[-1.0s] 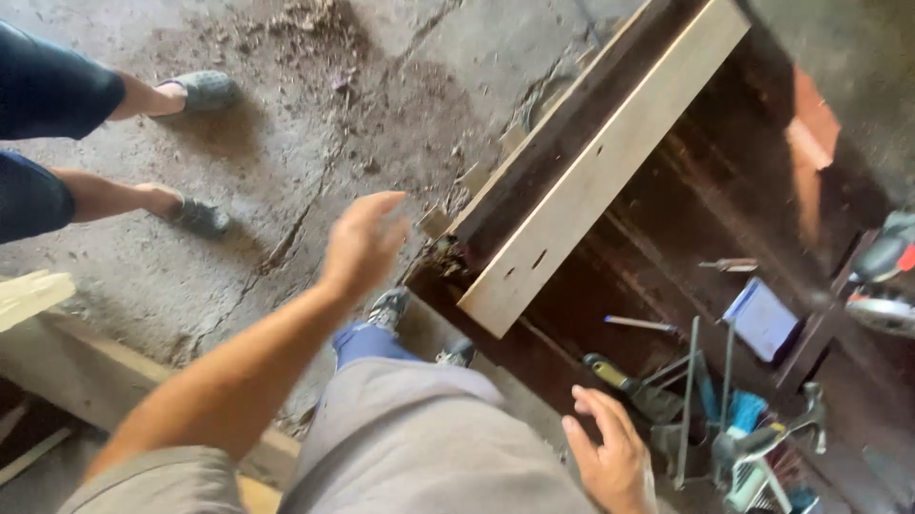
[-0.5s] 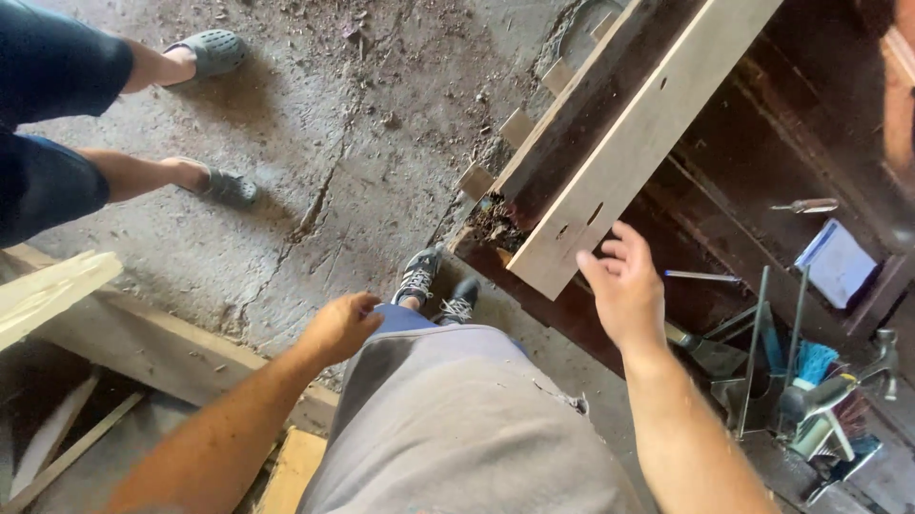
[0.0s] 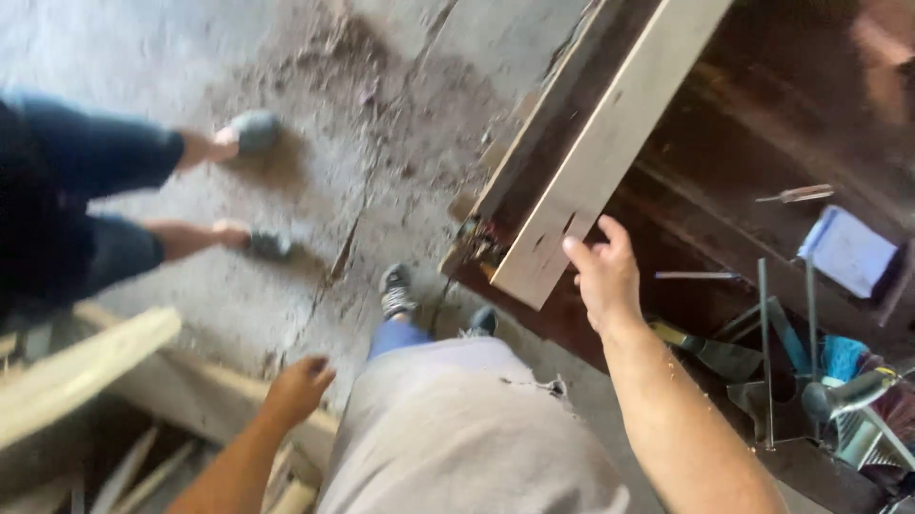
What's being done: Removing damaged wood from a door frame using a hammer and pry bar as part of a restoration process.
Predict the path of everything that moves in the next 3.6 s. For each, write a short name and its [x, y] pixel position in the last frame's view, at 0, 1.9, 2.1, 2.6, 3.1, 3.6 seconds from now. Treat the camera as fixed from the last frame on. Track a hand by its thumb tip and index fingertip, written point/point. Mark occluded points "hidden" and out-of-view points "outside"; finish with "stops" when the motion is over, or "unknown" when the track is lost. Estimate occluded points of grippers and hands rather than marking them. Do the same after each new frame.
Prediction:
long pale wooden plank: [618, 126] outside outside outside outside outside
left hand: [332, 371]/[326, 361] outside outside outside outside outside
right hand: [565, 241]/[602, 222] outside outside outside outside outside

